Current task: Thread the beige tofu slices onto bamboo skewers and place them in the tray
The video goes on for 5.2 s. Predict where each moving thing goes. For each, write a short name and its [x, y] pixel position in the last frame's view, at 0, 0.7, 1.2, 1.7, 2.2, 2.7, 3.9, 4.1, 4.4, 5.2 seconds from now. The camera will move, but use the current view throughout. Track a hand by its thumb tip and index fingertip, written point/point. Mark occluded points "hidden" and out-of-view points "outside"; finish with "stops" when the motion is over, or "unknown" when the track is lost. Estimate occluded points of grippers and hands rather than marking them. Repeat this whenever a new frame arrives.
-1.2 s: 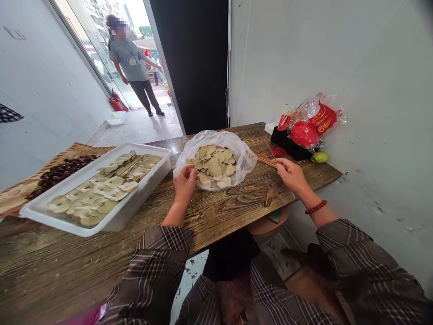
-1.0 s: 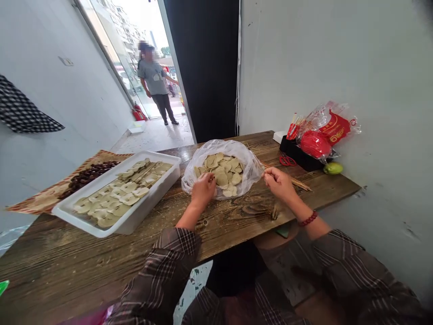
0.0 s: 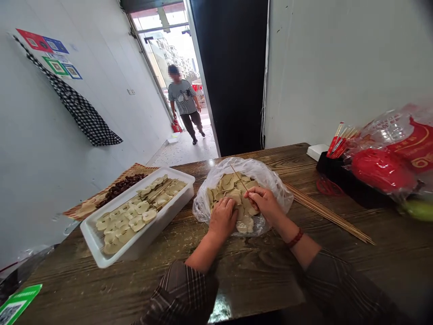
bamboo skewer: [240, 180] [231, 202] [221, 208] [222, 209] [225, 205] [224, 208] [224, 209] [225, 208] [228, 205] [230, 205]
beige tofu slice: hidden [218, 199] [211, 196] [212, 195] [217, 196] [215, 198] [218, 198] [220, 197] [226, 203] [230, 206]
left hand: [235, 211]/[238, 208] [214, 198]/[211, 199] [208, 197]/[204, 195] [211, 197]/[206, 197] [218, 199]/[213, 200] [213, 197]/[208, 199] [216, 199]/[211, 200] [219, 200]/[214, 200] [225, 202]/[222, 199] [231, 205]/[230, 204]
right hand: [248, 194]/[245, 198] [240, 210]/[236, 213] [235, 219]/[229, 217] [236, 217]/[229, 214] [237, 215]/[229, 212] [236, 217]/[229, 214] [236, 216]/[229, 214] [235, 215]/[230, 214] [236, 211]/[234, 215] [235, 212]/[235, 217]

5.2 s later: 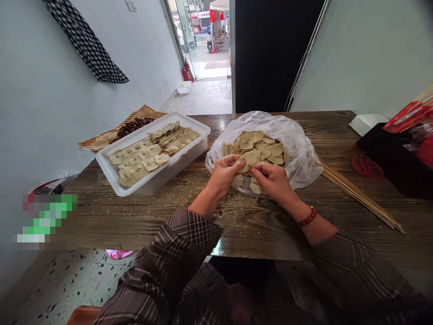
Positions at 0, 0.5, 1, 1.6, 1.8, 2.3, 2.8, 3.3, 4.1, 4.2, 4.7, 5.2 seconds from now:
bamboo skewer: [246, 162] [262, 140] [261, 142] [246, 158] [240, 165] [238, 165] [240, 163] [237, 166] [237, 165] [237, 165] [240, 162] [241, 162]
beige tofu slice: [246, 162] [261, 147] [260, 149] [247, 160] [241, 168] [239, 171] [241, 168] [239, 170] [239, 170] [239, 170] [242, 168] [242, 166]
left hand: [249, 161]/[246, 160] [239, 173]/[245, 169] [233, 167]/[237, 169] [223, 149]/[220, 146] [221, 148]/[215, 148] [219, 146]/[212, 148] [227, 148]/[219, 150] [222, 147]/[216, 150] [226, 150]/[219, 151] [226, 151]/[219, 151] [239, 157]/[233, 156] [239, 157]/[238, 152]
right hand: [251, 170]/[249, 175] [270, 154]/[267, 158] [269, 155]/[265, 159] [256, 167]/[254, 172] [251, 174]/[249, 178] [250, 175]/[248, 181] [251, 174]/[249, 179] [250, 175]/[248, 180] [249, 176]/[247, 180] [250, 175]/[248, 180] [251, 172]/[250, 177] [251, 170]/[248, 175]

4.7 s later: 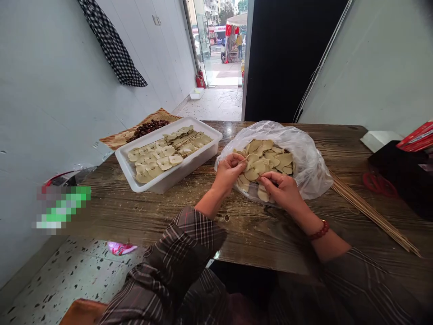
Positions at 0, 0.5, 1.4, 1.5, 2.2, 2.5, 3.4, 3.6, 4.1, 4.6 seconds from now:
bamboo skewer: [250, 168] [251, 168] [251, 167] [250, 166] [248, 167] [251, 162] [268, 149] [268, 148] [266, 149] [248, 167]
beige tofu slice: [252, 174] [252, 172] [250, 172] [250, 172] [248, 172] [253, 170] [268, 159] [268, 160] [267, 161] [252, 177]
beige tofu slice: [242, 160] [243, 161] [249, 158] [249, 158] [241, 161] [248, 159] [265, 149] [265, 149] [263, 150] [245, 168]
beige tofu slice: hidden hidden hidden hidden hidden hidden hidden hidden [241, 164] [230, 155]
left hand: [250, 163]/[243, 162] [251, 163]/[249, 158] [244, 155]/[251, 154] [248, 159]/[253, 155] [253, 159]/[252, 156] [252, 159]/[251, 156] [241, 169]/[243, 167] [243, 170]/[240, 169] [240, 159]/[235, 161] [230, 154]/[224, 153]
right hand: [260, 179]/[258, 184] [261, 176]/[257, 181] [261, 175]/[256, 181] [259, 176]/[257, 182] [258, 178]/[256, 184] [262, 174]/[261, 182] [276, 165]/[273, 171] [276, 165]/[273, 171] [275, 166]/[272, 172] [261, 181]/[259, 187]

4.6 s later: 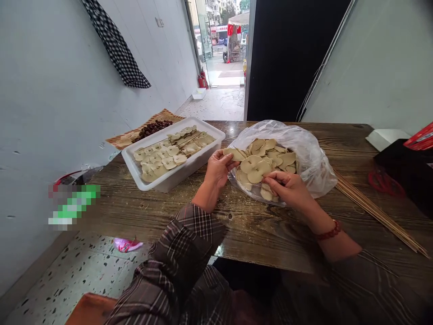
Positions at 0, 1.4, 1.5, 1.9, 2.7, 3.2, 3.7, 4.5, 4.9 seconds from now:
beige tofu slice: [233, 154] [229, 148] [230, 149] [234, 151] [232, 155] [235, 153] [238, 154] [242, 154] [238, 152]
left hand: [233, 154]/[228, 152] [228, 152]/[221, 151] [229, 152]/[222, 151] [235, 154]/[227, 154] [228, 152]/[225, 152] [232, 153]/[227, 152] [235, 155]/[229, 154] [244, 155]/[244, 150] [237, 152]/[235, 150]

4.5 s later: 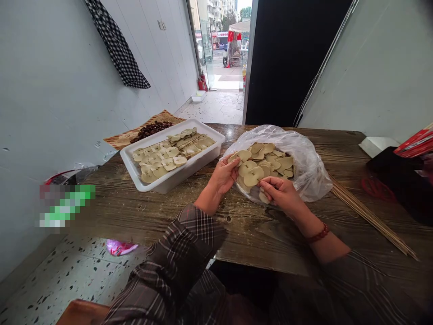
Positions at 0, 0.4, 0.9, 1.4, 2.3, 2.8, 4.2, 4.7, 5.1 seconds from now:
bamboo skewer: [247, 172] [244, 170] [244, 169] [246, 169] [248, 167] [271, 150] [256, 160] [258, 158] [251, 170]
beige tofu slice: [250, 180] [247, 177] [247, 176] [249, 176] [251, 176] [272, 160] [261, 169] [262, 169] [256, 177]
beige tofu slice: [245, 171] [239, 168] [241, 169] [242, 168] [246, 168] [268, 150] [254, 161] [256, 161] [249, 170]
beige tofu slice: [242, 157] [238, 155] [238, 157] [239, 158] [240, 159] [265, 142] [247, 152] [249, 151] [240, 163]
beige tofu slice: hidden hidden hidden hidden hidden hidden [236, 159] [235, 164] [227, 152]
left hand: [244, 159]/[243, 153] [237, 155]/[235, 153] [242, 157]/[240, 155] [243, 158]/[243, 155] [248, 160]/[248, 159] [246, 173]/[248, 172] [235, 160]/[229, 157] [231, 168]/[232, 165] [228, 151]/[222, 152]
right hand: [259, 181]/[257, 189] [259, 183]/[257, 187] [260, 184]/[254, 185] [259, 182]/[255, 186] [260, 182]/[256, 186] [281, 167]/[275, 169] [271, 176]/[265, 178] [273, 175]/[267, 177] [267, 182]/[262, 185]

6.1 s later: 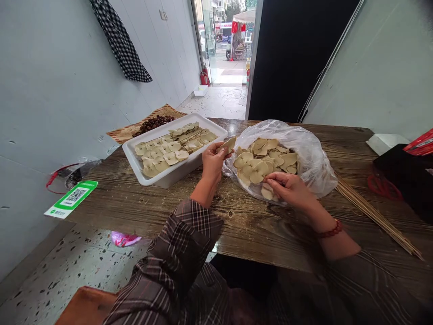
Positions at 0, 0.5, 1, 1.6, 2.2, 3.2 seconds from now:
left hand: [230, 145]/[226, 145] [230, 147]/[227, 147] [230, 148]/[225, 147] [231, 148]/[228, 147] [234, 149]/[232, 148] [237, 146]/[240, 145]

